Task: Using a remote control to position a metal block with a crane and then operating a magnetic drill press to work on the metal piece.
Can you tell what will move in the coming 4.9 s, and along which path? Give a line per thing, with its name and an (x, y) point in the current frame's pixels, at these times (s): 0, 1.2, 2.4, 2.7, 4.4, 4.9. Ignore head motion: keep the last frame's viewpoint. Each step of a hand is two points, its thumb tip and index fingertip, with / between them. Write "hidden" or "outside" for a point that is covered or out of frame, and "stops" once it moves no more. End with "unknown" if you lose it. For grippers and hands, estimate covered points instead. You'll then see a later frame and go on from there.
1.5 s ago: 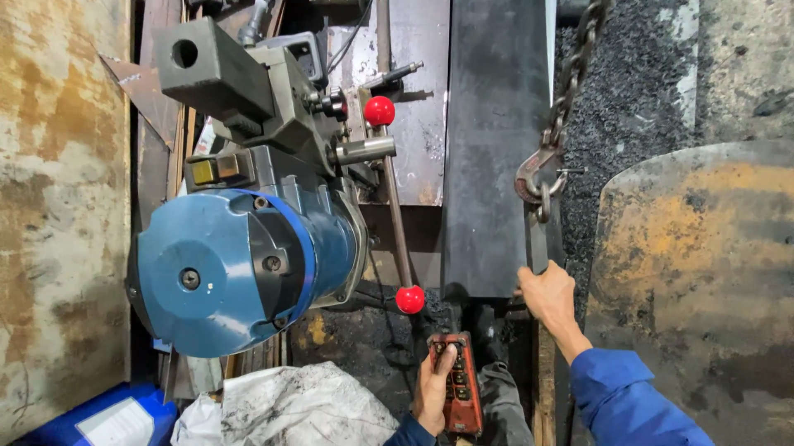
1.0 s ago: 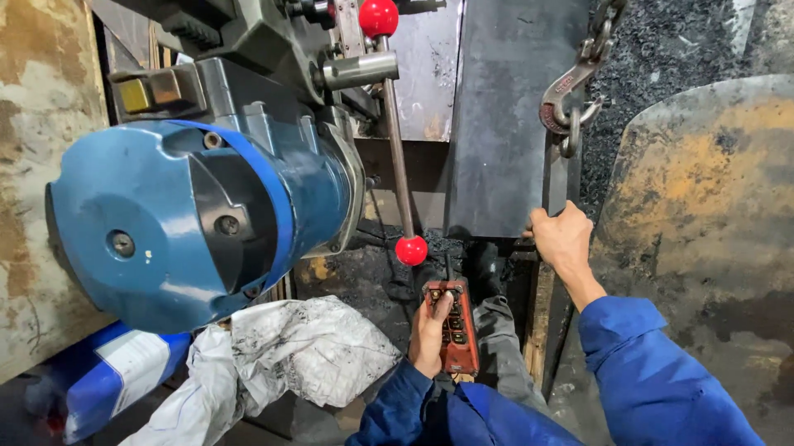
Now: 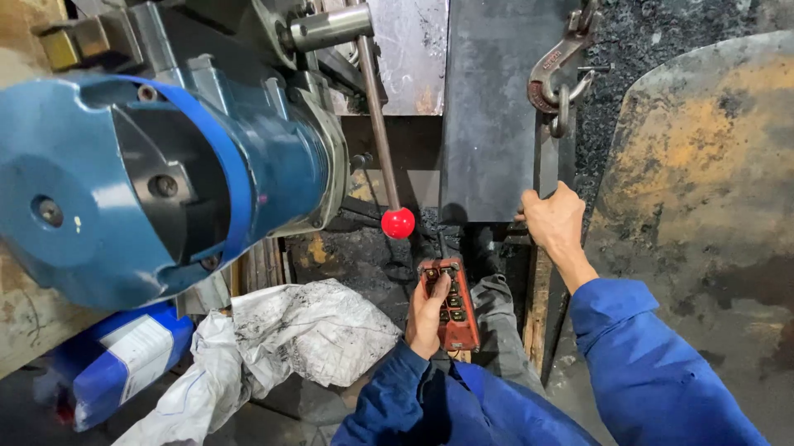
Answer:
long dark steel plate: (502, 111) (490, 140) (484, 156) (484, 154) (499, 58) (501, 28)
steel lifting clamp with ring: (548, 159) (540, 169) (522, 179) (518, 181) (498, 193) (496, 194)
crane hook on chain: (555, 78) (544, 100) (525, 127) (521, 131) (501, 151) (498, 150)
left hand: (444, 277)/(450, 266) (457, 302)/(457, 292) (444, 297)/(444, 288) (442, 290)/(444, 284) unknown
right hand: (530, 190)/(531, 193) (522, 197)/(526, 198) (506, 200)/(518, 202) (502, 199)/(513, 200) (487, 210)/(504, 211) (487, 217)/(502, 217)

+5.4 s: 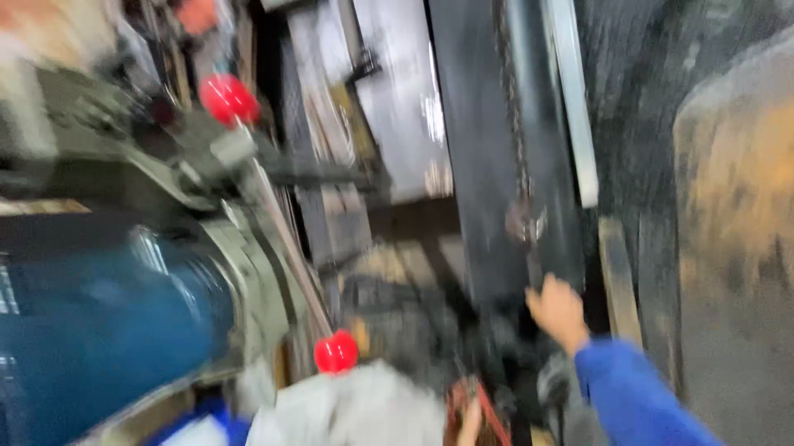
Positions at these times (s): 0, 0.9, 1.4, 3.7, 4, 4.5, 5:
red crane remote control: (476, 415) (474, 424) (474, 416) (479, 365) stops
long dark steel plate: (502, 155) (515, 209) (513, 204) (492, 104) stops
steel lifting clamp with ring: (535, 264) (540, 259) (538, 255) (545, 250) (547, 244) (548, 240) (552, 233)
crane hook on chain: (525, 221) (533, 218) (533, 220) (538, 190) (540, 183) (541, 177) (543, 166)
left hand: (469, 412)/(472, 396) (463, 392)/(474, 390) (461, 385)/(473, 383) (476, 379)/(479, 360) (479, 343)/(482, 329) (478, 366)/(485, 342) (469, 348)/(467, 335)
right hand: (528, 292)/(548, 285) (525, 284)/(549, 278) (525, 273)/(549, 264) (532, 271)/(552, 264) (534, 269)/(556, 260) (532, 265)/(559, 254) (534, 258)/(561, 259)

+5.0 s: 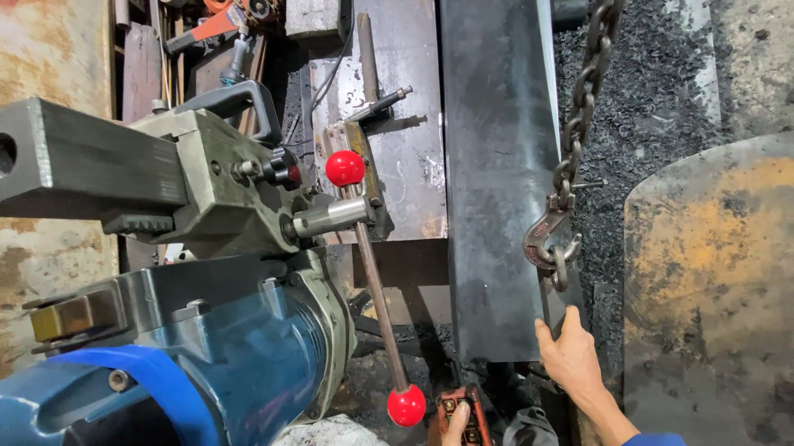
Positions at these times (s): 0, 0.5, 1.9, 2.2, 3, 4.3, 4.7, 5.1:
red crane remote control: (464, 421) (466, 427) outside outside (476, 425) outside outside outside
long dark steel plate: (502, 180) (504, 182) (509, 239) (504, 280) (508, 287) (514, 266) (507, 266) (512, 272)
steel lifting clamp with ring: (553, 300) (560, 294) (571, 285) (570, 283) (568, 277) (572, 285) stops
crane hook on chain: (547, 240) (553, 228) (563, 219) (559, 232) (564, 240) (561, 219) stops
left hand: (456, 404)/(452, 390) (458, 402)/(458, 388) (458, 425)/(465, 412) (459, 426)/(463, 408) (484, 443)/(465, 396) (474, 425)/(478, 413) (465, 435)/(468, 417) (471, 432)/(473, 414)
right hand: (538, 321)/(559, 324) (541, 321)/(564, 325) (549, 310)/(574, 312) (548, 307)/(574, 307) (549, 305)/(572, 304) (550, 317)/(572, 305) (548, 319)/(568, 307) (551, 322)/(574, 315)

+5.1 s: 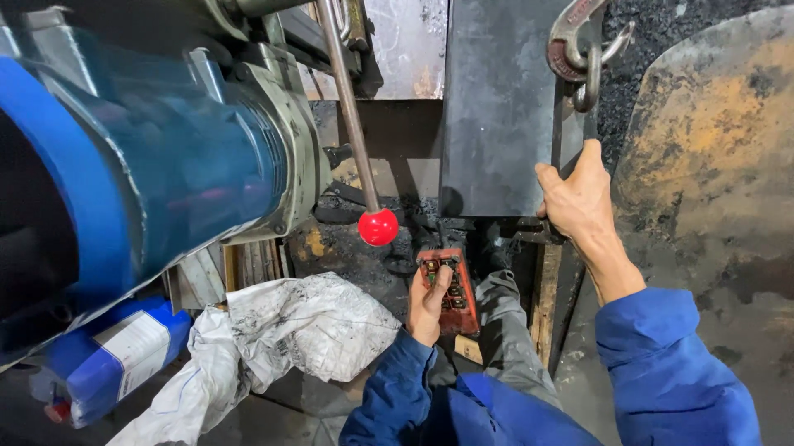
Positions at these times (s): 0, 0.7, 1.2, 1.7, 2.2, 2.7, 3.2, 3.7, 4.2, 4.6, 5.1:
red crane remote control: (448, 292) (440, 288) (435, 272) (439, 277) (438, 276) (432, 281) (437, 288) (433, 291) (431, 298) (430, 312) (430, 324)
long dark steel plate: (509, 109) (490, 122) (490, 121) (494, 88) outside outside outside outside (533, 14) (525, 60) (508, 108)
steel lifting clamp with ring: (572, 129) (526, 114) (523, 92) (537, 60) outside (596, 20) (602, 59) (573, 74) (548, 79) (536, 107) (517, 133)
crane hook on chain: (577, 41) (531, 59) (535, 31) (538, 5) outside outside outside (586, 7) (557, 26) (543, 62) (519, 102)
left hand: (443, 272)/(447, 259) (439, 264)/(442, 251) (437, 256)/(435, 242) (446, 258)/(445, 252) (441, 254)/(445, 251) (437, 265)/(438, 256) (440, 275)/(434, 260) (438, 275)/(435, 262) (433, 281)/(429, 273) (430, 294)/(425, 288) (427, 303)/(426, 297)
right hand: (541, 165)/(567, 159) (541, 152)/(563, 145) (539, 143)/(562, 132) (534, 149)/(560, 144) (526, 154)/(552, 155) (519, 161)/(541, 157) (513, 164)/(534, 158) (507, 165)/(526, 162) (502, 166)/(522, 158) (496, 172)/(513, 168) (491, 175)/(502, 172)

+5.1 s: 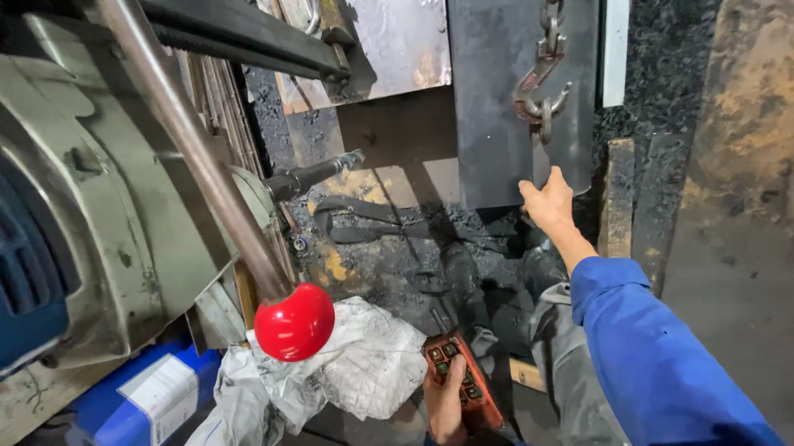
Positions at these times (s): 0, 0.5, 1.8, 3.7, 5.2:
red crane remote control: (462, 382) (471, 395) (481, 360) outside outside
long dark steel plate: (521, 103) (523, 107) (513, 83) outside outside
steel lifting clamp with ring: (541, 156) (584, 232) (752, 91) (514, 385) hidden
crane hook on chain: (537, 93) (542, 134) (599, 116) (477, 127) (477, 127)
left hand: (456, 355)/(454, 344) (464, 369)/(463, 357) (483, 331)/(490, 323) outside/(416, 412) outside
right hand: (523, 181)/(537, 175) (528, 217)/(543, 209) (581, 201)/(602, 198) (601, 364)/(626, 350) outside

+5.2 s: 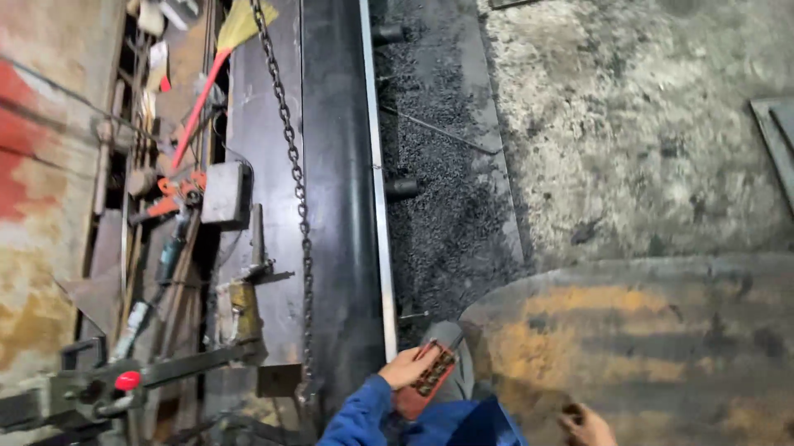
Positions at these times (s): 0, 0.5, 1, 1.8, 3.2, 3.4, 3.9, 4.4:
red crane remote control: (424, 378) (433, 257) (427, 187) (312, 150) stops
long steel pry bar: (440, 131) (440, 131) (440, 131) (440, 131) (451, 121) (456, 116) (433, 122) (443, 129)
left hand: (436, 351)/(441, 362) (440, 230)/(437, 253) (390, 171)/(395, 182) (305, 139)/(305, 151) (341, 103)/(325, 102) stops
right hand: (557, 420)/(565, 414) (539, 267)/(541, 255) (518, 149)/(522, 158) (496, 148)/(491, 149) (485, 119)/(492, 117) (488, 113)/(497, 109) (464, 118)/(468, 118) (474, 127)/(480, 127)

